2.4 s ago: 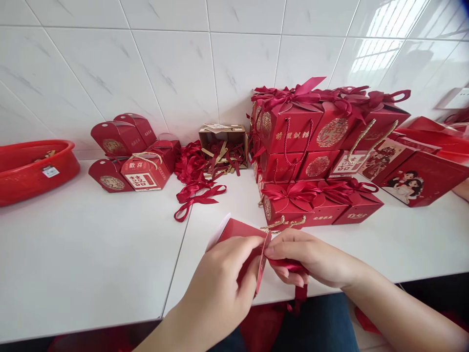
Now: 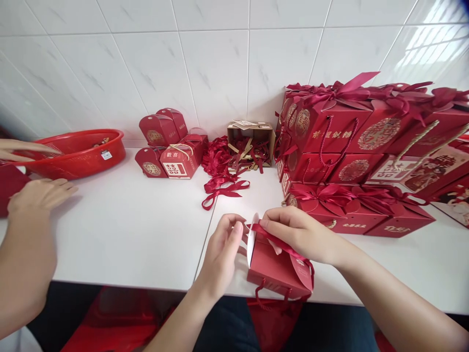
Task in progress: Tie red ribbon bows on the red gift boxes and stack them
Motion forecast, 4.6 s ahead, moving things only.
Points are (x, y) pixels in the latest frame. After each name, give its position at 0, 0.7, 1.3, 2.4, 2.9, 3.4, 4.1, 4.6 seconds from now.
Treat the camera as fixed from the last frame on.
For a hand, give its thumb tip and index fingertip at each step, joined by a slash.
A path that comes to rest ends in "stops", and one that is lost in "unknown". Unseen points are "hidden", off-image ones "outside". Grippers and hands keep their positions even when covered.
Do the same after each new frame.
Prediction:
red gift box with red cord handles: (278, 262) (279, 257) (278, 257) (277, 257) (277, 257) (305, 287) (313, 296) (298, 278)
red satin ribbon: (275, 241) (275, 235) (279, 247) (278, 234) (275, 230) (297, 244) (320, 139) (308, 187)
left hand: (242, 223)/(248, 229) (227, 217)/(225, 215) (254, 233)/(242, 244) (225, 211)/(225, 205) (191, 206)/(194, 195) (258, 139)/(255, 133) (324, 125)/(312, 166) (308, 186)/(310, 167)
right hand: (259, 219)/(277, 244) (318, 260)/(315, 250) (323, 242)/(331, 252) (395, 229)/(371, 224) (382, 235)/(367, 237) (420, 150)/(397, 143) (356, 146)/(332, 167) (351, 184)/(319, 181)

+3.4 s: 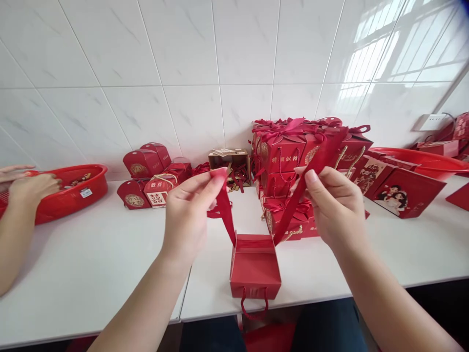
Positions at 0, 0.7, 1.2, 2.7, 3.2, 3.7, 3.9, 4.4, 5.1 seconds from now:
red gift box with red cord handles: (255, 266) (257, 268) (257, 266) (261, 262) (261, 261) (260, 260) (260, 259) (262, 264) (266, 290)
red satin ribbon: (255, 242) (259, 173) (262, 202) (262, 247) (260, 245) (260, 246) (260, 246) (260, 249) (263, 253)
left hand: (222, 177)/(220, 172) (251, 169)/(253, 191) (258, 202)/(260, 189) (238, 244)/(239, 237) (245, 249)/(245, 239) (248, 246)/(234, 258) (248, 248)/(226, 257) (226, 253)/(219, 258) (252, 257)/(267, 247)
right hand: (307, 176)/(299, 172) (274, 177)/(269, 189) (282, 198)/(267, 198) (292, 264)/(285, 232) (268, 268)/(261, 232) (279, 256)/(281, 228) (275, 253)/(283, 239) (295, 256)/(299, 268) (259, 257)/(263, 263)

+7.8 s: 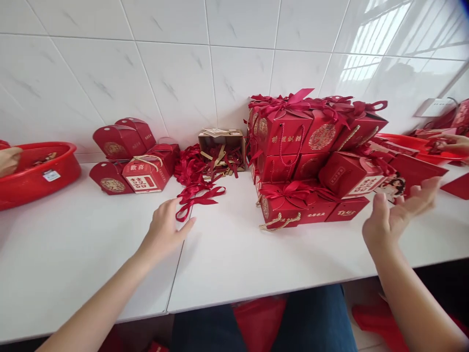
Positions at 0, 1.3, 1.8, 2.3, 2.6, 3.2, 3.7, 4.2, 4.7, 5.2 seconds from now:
red gift box with gold rope handles: (146, 173) (145, 177) (165, 204) (236, 266) (240, 255) (241, 248) (242, 253) (239, 252) (234, 256) (235, 257)
red satin ribbon: hidden hidden hidden hidden (283, 242) (269, 242) (260, 238) (246, 237) (232, 236) (221, 228)
bunch of loose red ribbons: (198, 197) (198, 197) (198, 197) (206, 213) (204, 209) stops
left hand: (195, 220)/(185, 201) (157, 179)/(134, 171) (161, 218)/(151, 198) (209, 307)/(232, 220) (214, 295)/(232, 212) (232, 253)/(242, 224) (236, 219)/(237, 224) (221, 248)/(219, 236) (202, 242)/(198, 233) (204, 242)/(197, 231)

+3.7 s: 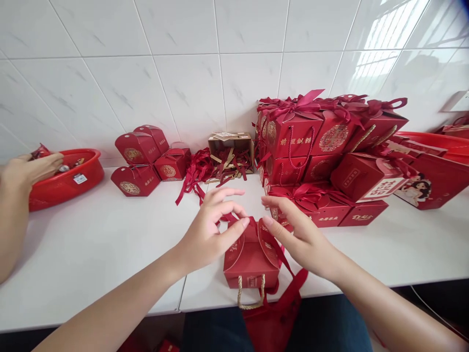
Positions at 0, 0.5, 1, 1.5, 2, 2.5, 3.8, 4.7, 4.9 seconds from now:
red satin ribbon: (270, 240) (255, 238) (242, 237) (231, 229) (230, 239) (214, 236) (252, 240) (254, 233) (253, 233)
left hand: (246, 220)/(246, 225) (231, 249)/(229, 236) (213, 242)/(209, 233) (215, 242)/(208, 231) (214, 240)/(204, 228) (171, 241)/(164, 249) (227, 232)/(213, 247) (222, 253)/(224, 238) (202, 236)/(204, 221)

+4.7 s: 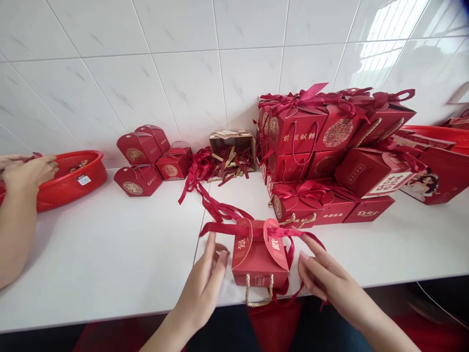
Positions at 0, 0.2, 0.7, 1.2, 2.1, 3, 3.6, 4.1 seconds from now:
red gift box with gold rope handles: (259, 253) (259, 253) (259, 254) (261, 264) (265, 278) (255, 269) (256, 260) (258, 254)
red satin ribbon: (258, 231) (257, 231) (258, 228) (261, 230) (262, 234) (256, 191) (246, 212) (258, 236)
left hand: (227, 251)/(228, 236) (206, 234)/(208, 219) (175, 217)/(180, 211) (200, 161)/(206, 163) (210, 116)/(231, 128) (246, 187)/(255, 163) (199, 203)/(200, 178) (209, 235)/(212, 224)
right hand: (302, 249)/(293, 233) (318, 238)/(310, 226) (338, 226)/(339, 214) (336, 150)/(334, 163) (320, 130)/(318, 127) (276, 186)/(265, 192) (325, 190)/(338, 208) (324, 228)/(323, 217)

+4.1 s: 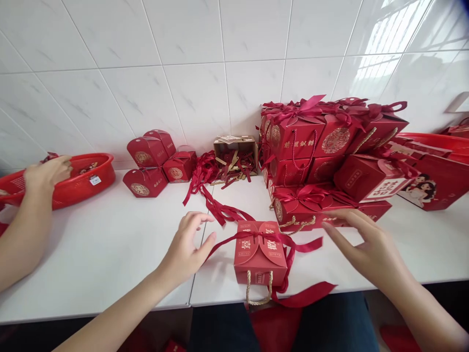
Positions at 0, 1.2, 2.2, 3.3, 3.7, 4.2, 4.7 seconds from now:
red gift box with gold rope handles: (260, 252) (261, 251) (261, 256) (252, 235) (250, 235) (249, 232) (245, 236)
red satin ribbon: (260, 236) (259, 234) (259, 240) (248, 208) (248, 209) (248, 215) (247, 219)
left hand: (214, 233)/(217, 224) (248, 240)/(247, 220) unknown
right hand: (322, 229)/(321, 218) (269, 253)/(262, 229) (295, 230)/(296, 241) (249, 217)/(250, 218) (252, 221)/(260, 222) (269, 217)/(276, 221) (271, 230)/(266, 221)

